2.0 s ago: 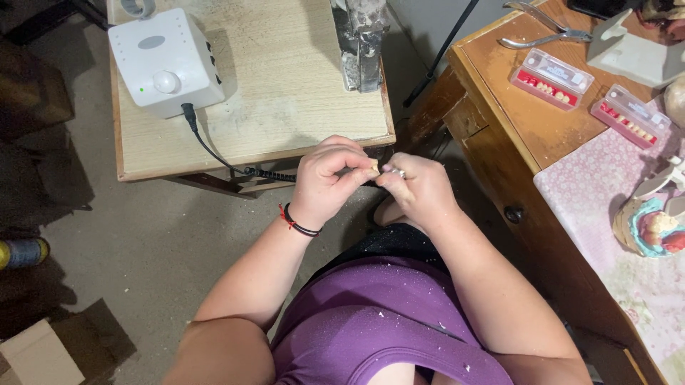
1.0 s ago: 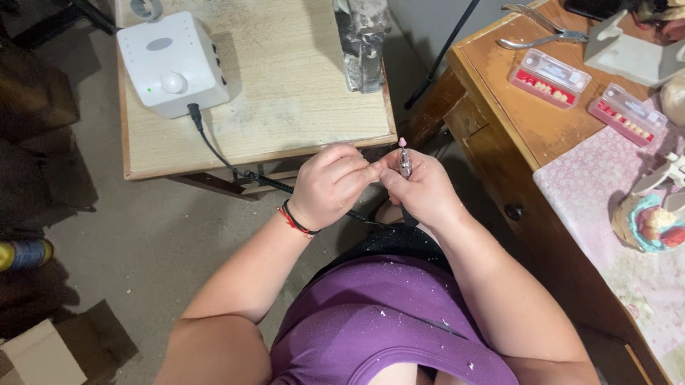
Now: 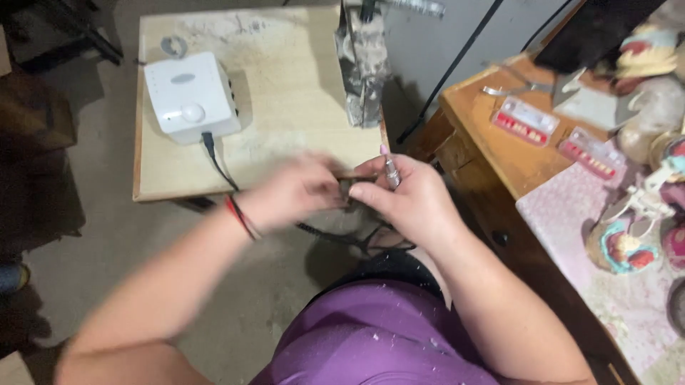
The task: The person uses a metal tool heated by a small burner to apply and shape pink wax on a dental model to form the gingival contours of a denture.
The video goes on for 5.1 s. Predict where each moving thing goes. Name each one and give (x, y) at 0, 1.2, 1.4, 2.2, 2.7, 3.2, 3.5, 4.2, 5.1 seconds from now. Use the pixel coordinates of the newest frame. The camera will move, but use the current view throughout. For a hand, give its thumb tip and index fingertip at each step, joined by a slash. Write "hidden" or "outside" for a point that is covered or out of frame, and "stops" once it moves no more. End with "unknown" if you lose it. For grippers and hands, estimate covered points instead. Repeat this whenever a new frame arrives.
black rotary handpiece: (394, 178) (278, 122) stops
articulator with dental models: (640, 214) (640, 214) (640, 214) (660, 196) outside (624, 287) (598, 312) (589, 305) (587, 304)
left hand: (349, 201)/(343, 196) (585, 204)/(577, 192) (603, 196)/(597, 187) outside outside outside outside outside outside
right hand: (352, 191)/(361, 172) outside outside outside outside outside outside outside outside

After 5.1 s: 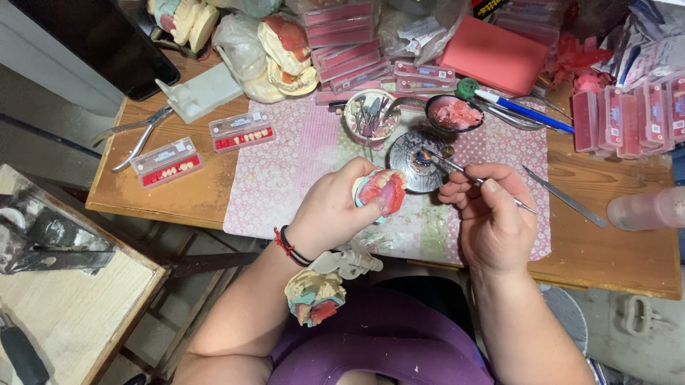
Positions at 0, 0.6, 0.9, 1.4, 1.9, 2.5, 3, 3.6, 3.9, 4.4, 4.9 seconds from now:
metal wax spatula: (482, 183) (481, 184) (480, 184) (420, 226) (412, 224) (413, 229) (414, 232) (411, 239) (507, 161) (505, 161) (501, 157)
right hand: (487, 185)/(472, 173) (486, 187)/(471, 174) (484, 187)/(471, 175) (433, 239)/(414, 222) (429, 238)/(410, 223) (432, 238)/(407, 224) (432, 240)/(408, 226) (422, 246)/(403, 228) (526, 153)/(510, 154) (522, 155)/(502, 149) (526, 158)/(503, 147)

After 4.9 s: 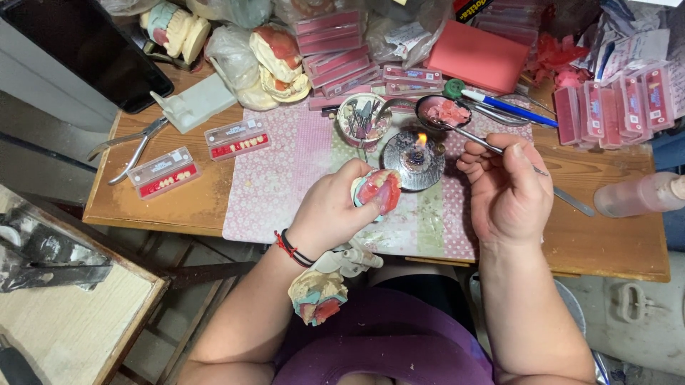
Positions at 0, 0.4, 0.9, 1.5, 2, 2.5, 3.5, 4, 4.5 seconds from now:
articulator with dental models: (347, 248) (348, 247) (347, 248) (348, 248) (347, 248) (342, 253) (174, 304) (174, 298) (245, 279)
metal wax spatula: (492, 149) (498, 154) (429, 214) (425, 231) (510, 160) (514, 161) (481, 184) stops
left hand: (379, 205)/(371, 181) (380, 203)/(371, 178) (380, 203)/(372, 178) (379, 204)/(373, 178) (385, 201)/(371, 186) (376, 202)/(362, 190) (191, 239)/(180, 219) (193, 242)/(183, 220) (282, 233)/(274, 205)
right hand: (516, 149)/(493, 139) (525, 157)/(503, 148) (441, 224)/(425, 213) (422, 245)/(411, 231) (521, 161)/(510, 151) (528, 212)/(520, 159) (307, 213)/(303, 208) (259, 189)/(255, 184) (334, 193)/(330, 191)

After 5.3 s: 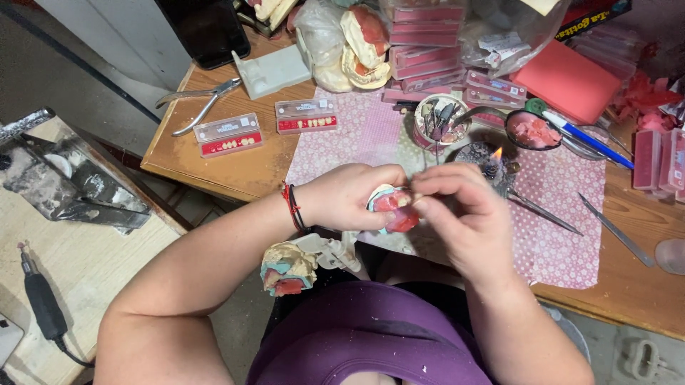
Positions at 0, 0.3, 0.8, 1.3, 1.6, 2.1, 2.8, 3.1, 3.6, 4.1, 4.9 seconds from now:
small denture tooth: (402, 199) hidden hidden hidden hidden hidden hidden hidden (387, 200) (387, 197) hidden
left hand: (392, 219)/(402, 192) (385, 217)/(405, 189) (387, 221)/(400, 198) (384, 222)/(389, 201) (381, 220)/(387, 201) (380, 219)/(387, 199) (382, 218)/(385, 197) (381, 218)/(388, 197) (383, 216)/(394, 190) (379, 212)/(397, 188) (389, 210)/(390, 192)
right hand: (413, 200)/(417, 189) (391, 211)/(393, 197) (391, 209)/(391, 198) (387, 212)/(387, 200) (386, 213)/(387, 203) (385, 213)/(384, 202) (384, 210)/(384, 204) (385, 209)/(385, 204) (384, 210)/(395, 182) (383, 202)/(399, 185) (557, 187)/(541, 200)

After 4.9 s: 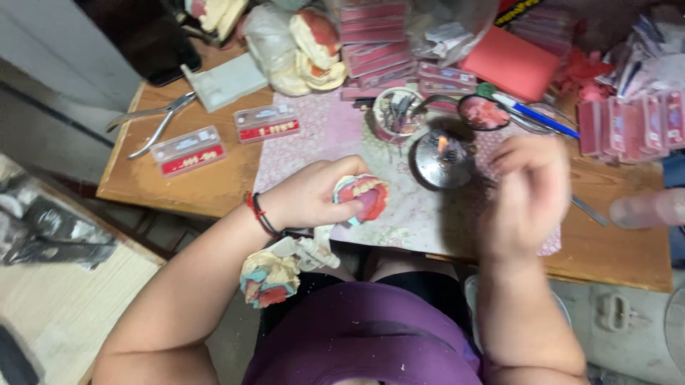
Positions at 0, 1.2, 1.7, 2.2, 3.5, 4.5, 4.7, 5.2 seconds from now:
articulator with dental models: (314, 244) (308, 247) (309, 247) (310, 247) (394, 223) (409, 236) (406, 231) (402, 226)
left hand: (362, 205)/(361, 187) (360, 215)/(362, 195) (356, 217)/(360, 193) (356, 217)/(358, 196) (390, 182)/(403, 137) (384, 201)/(423, 183) (369, 222)/(406, 181) (385, 231)/(410, 180)
right hand: (512, 160)/(499, 175) (353, 205)/(350, 193) (353, 205)/(356, 194) (354, 208)/(357, 195) (438, 172)/(387, 149) (392, 273)/(419, 181) (422, 178)/(399, 180) (386, 254)/(424, 174)

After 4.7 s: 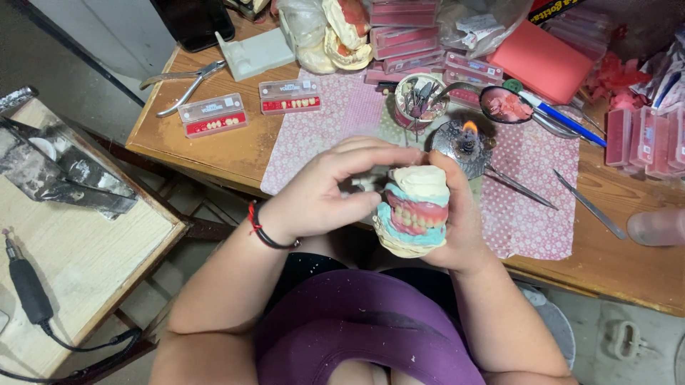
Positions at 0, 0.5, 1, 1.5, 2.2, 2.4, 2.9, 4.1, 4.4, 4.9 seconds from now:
articulator with dental models: (410, 211) (407, 205) (406, 206) (407, 206) (410, 207) (414, 206) (423, 218) (440, 155) (440, 156) (435, 153)
translucent alcohol torch bottle: (657, 228) (657, 228) (657, 228) (657, 228) (657, 228) (657, 228) (657, 228) (682, 225) (532, 224) (464, 219)
left hand: (373, 194)/(414, 156) (389, 206)/(419, 158) (393, 207)/(416, 159) (390, 200)/(415, 155) (395, 216)/(414, 157) (392, 260)/(413, 159) (407, 239)/(430, 179) (450, 206)/(433, 154) (440, 195)/(445, 140) (439, 195)/(439, 127)
right hand: (433, 163)/(410, 162) (388, 234)/(435, 158) (388, 233)/(431, 157) (389, 238)/(433, 159) (432, 157)/(408, 164) (400, 245)/(437, 155) (404, 243)/(450, 169) (652, 223)/outside (526, 244)/(561, 214) (456, 240)/(484, 201)

